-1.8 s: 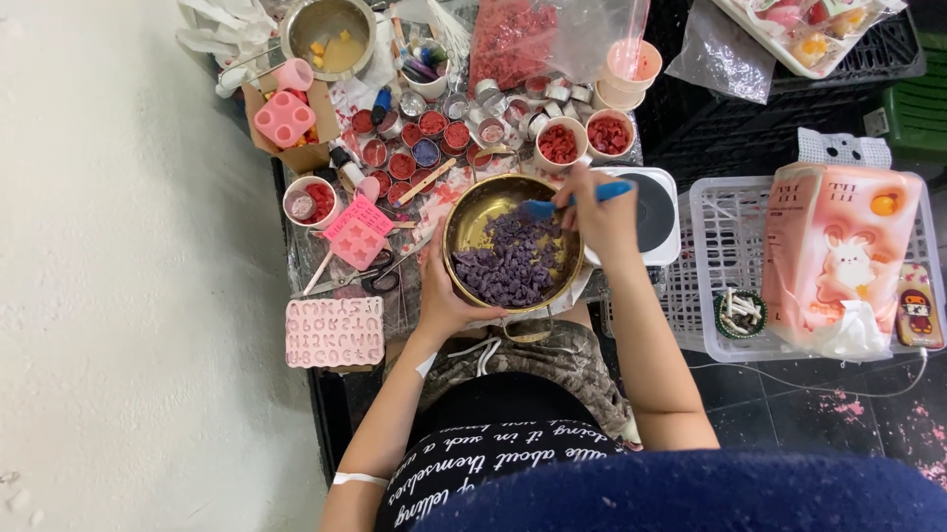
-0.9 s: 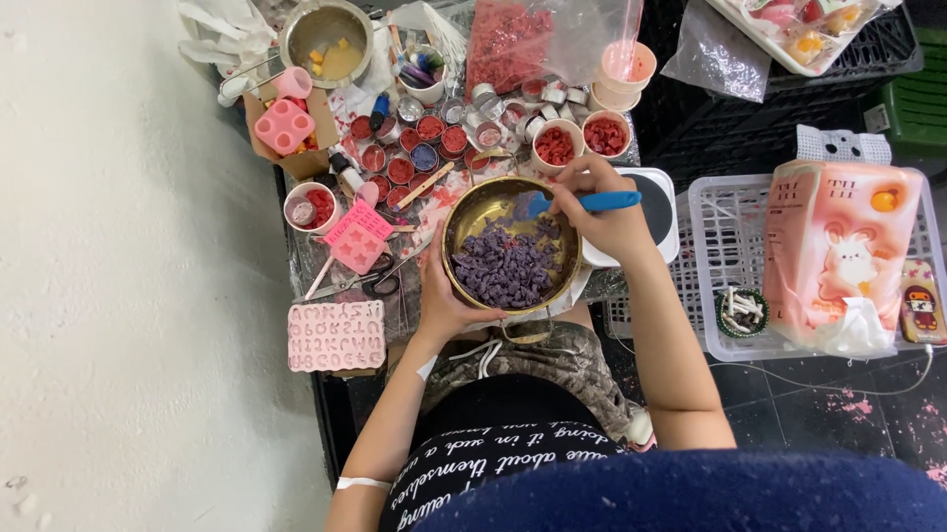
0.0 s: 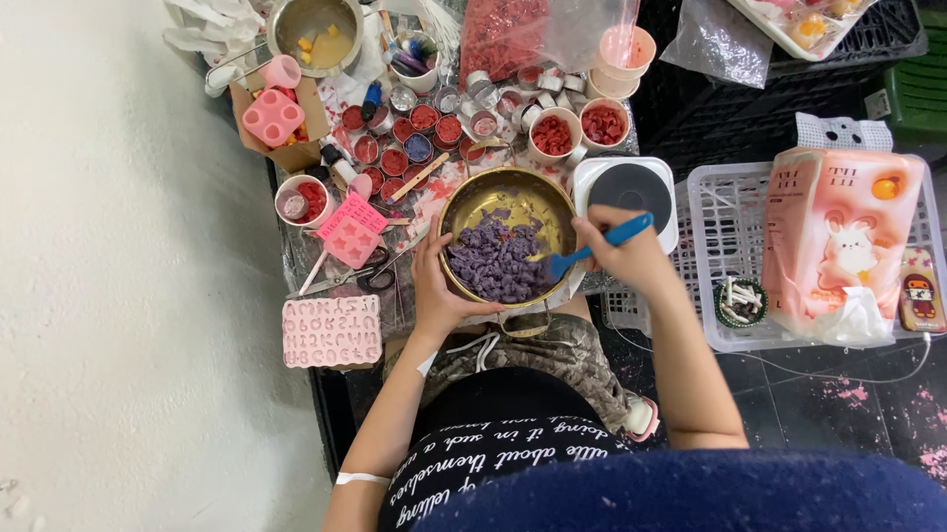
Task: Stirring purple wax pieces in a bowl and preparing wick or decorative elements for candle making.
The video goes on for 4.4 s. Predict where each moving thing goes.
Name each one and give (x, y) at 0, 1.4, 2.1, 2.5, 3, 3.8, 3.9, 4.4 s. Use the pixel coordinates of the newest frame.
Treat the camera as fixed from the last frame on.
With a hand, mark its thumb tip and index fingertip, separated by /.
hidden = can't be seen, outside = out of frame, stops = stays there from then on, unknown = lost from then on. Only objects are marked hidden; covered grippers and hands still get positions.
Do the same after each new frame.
blue silicone spatula: (598, 245) (594, 248) (543, 273) (522, 270) (567, 256) (506, 238) (512, 263) (543, 276)
right hand: (574, 223)/(584, 246) (591, 218)/(593, 242) (527, 262)/(542, 276) (503, 262)/(517, 270) (554, 233)/(554, 250) (500, 236)/(513, 243) (495, 265)/(510, 265) (521, 274)/(531, 274)

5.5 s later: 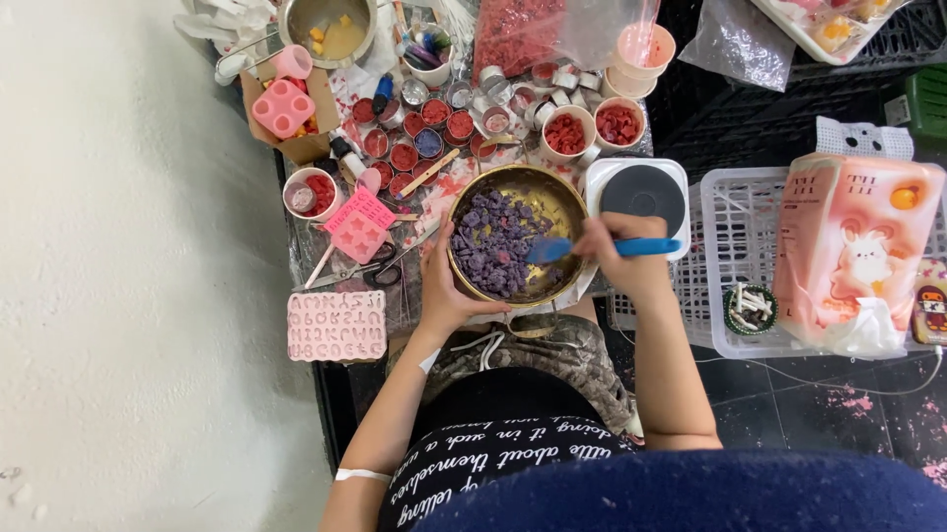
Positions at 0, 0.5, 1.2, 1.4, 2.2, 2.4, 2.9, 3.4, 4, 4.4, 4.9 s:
blue silicone spatula: (604, 248) (553, 243) (603, 255) (587, 261) (559, 225) (550, 240) (579, 241) (533, 252) (556, 252) (572, 259) (572, 230)
right hand: (586, 219)/(581, 241) (538, 235)/(538, 236) (603, 229)/(590, 258) (580, 233)/(575, 265) (540, 218)/(539, 221) (535, 237)/(543, 245) (577, 216)/(569, 243) (521, 244)/(510, 252) (546, 230)/(539, 254) (561, 241)/(562, 268) (566, 208)/(559, 235)

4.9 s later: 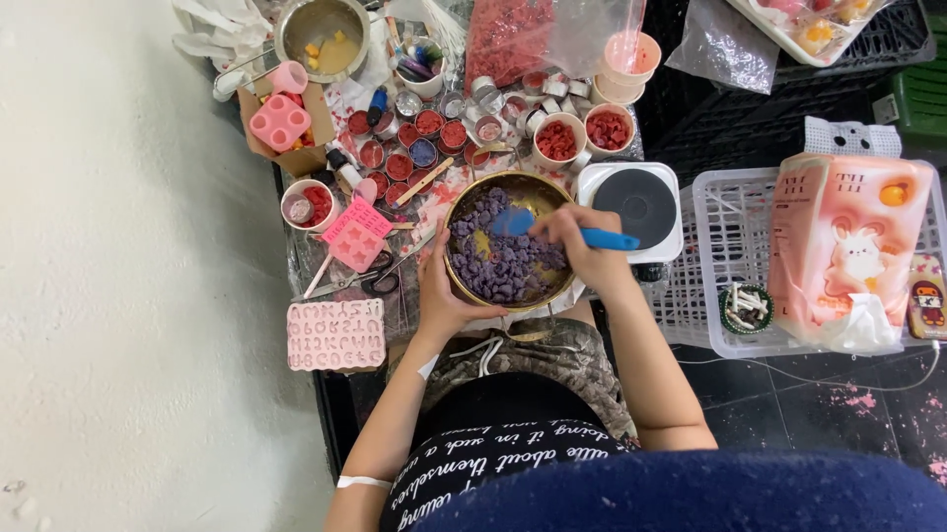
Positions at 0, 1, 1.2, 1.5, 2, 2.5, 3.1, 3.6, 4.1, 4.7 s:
blue silicone spatula: (565, 232) (600, 241) (569, 258) (615, 231) (571, 261) (576, 255) (569, 227) (563, 230) (614, 235) (582, 226)
right hand: (559, 211)/(553, 238) (595, 211)/(594, 230) (557, 238)/(556, 254) (607, 223)/(604, 220) (574, 284)/(575, 276) (579, 269)/(579, 264) (563, 251)/(573, 238) (552, 260)/(563, 234) (622, 228)/(619, 226) (581, 225)/(577, 220)

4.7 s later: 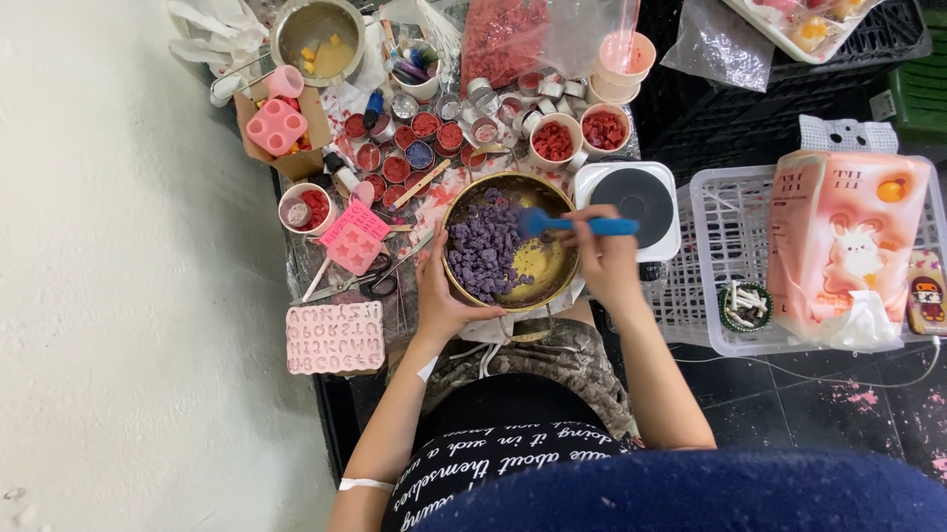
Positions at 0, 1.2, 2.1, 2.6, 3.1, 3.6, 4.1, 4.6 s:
blue silicone spatula: (577, 225) (556, 242) (517, 264) (544, 280) (568, 257) (540, 261) (559, 253) (585, 258)
right hand: (576, 223)/(572, 219) (558, 234)/(552, 235) (526, 268)/(534, 264) (545, 287)/(545, 283) (582, 247)/(573, 251) (547, 261)/(541, 260) (574, 250)/(561, 254) (599, 249)/(579, 261)

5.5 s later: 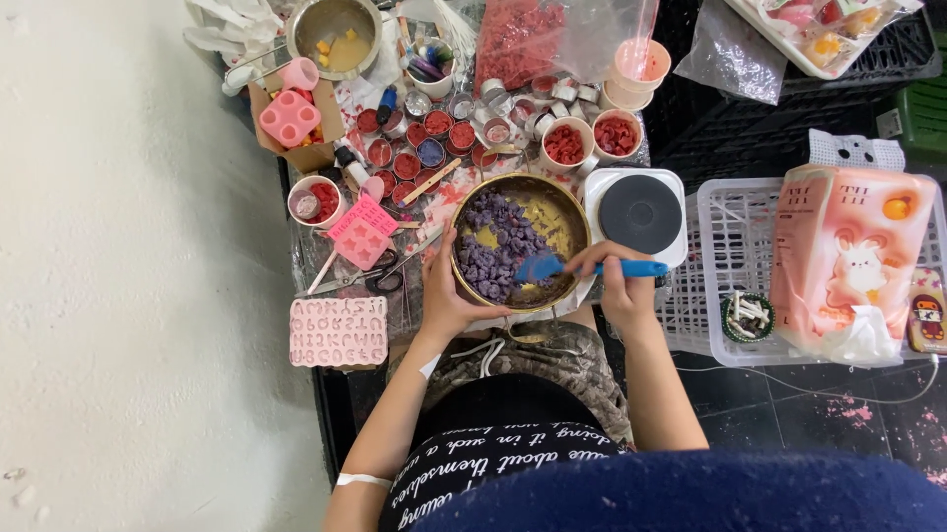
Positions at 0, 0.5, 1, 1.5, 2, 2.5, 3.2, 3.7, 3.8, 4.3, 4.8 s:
brass pot of purple wax pieces: (519, 242) (518, 243) (521, 241) (515, 239) (514, 235) (529, 220) (653, 189) (658, 201) (661, 201) (661, 204) (659, 210)
blue silicone spatula: (590, 267) (539, 241) (553, 296) (737, 197) stops
left hand: (508, 317)/(450, 228) (510, 315)/(449, 228) (509, 315)/(448, 228) (455, 281)/(438, 225) (455, 278)/(434, 226) (468, 274)/(455, 230) (497, 279)/(479, 242) stops
right hand: (608, 253)/(585, 273) (544, 244)/(533, 242) (548, 290)/(542, 300) (548, 317)/(543, 322) (546, 310)/(536, 321) (555, 307)/(543, 321) (671, 282)/(657, 288) (743, 266)/(729, 294) (768, 262)/(733, 272) (767, 237)/(732, 230) (672, 280)/(675, 279)

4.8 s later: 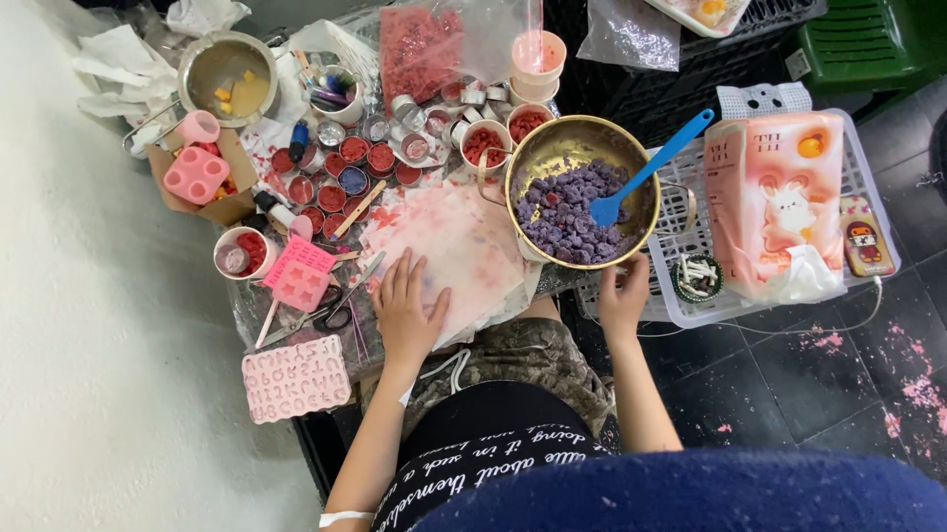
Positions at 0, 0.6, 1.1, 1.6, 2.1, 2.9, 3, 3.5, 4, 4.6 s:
thin metal pin: hidden hidden hidden hidden hidden (335, 270) (335, 272) (362, 262) (371, 281) (360, 283)
left hand: (448, 292)/(422, 260) (448, 291)/(422, 259) (448, 290)/(421, 257) (451, 300)/(424, 261) (337, 242)/(324, 234) (279, 293)/(271, 288) (283, 299)/(276, 294) (325, 285)/(327, 270) (337, 290)/(343, 274) (348, 290)/(348, 276)
right hand: (617, 258)/(620, 257) (611, 259)/(595, 273) (615, 258)/(583, 272) (493, 308)/(495, 308) (395, 252)/(399, 253) (333, 267)/(336, 254) (332, 264)/(336, 255) (399, 260)/(403, 254) (394, 289)/(395, 294) (368, 290)/(367, 285)

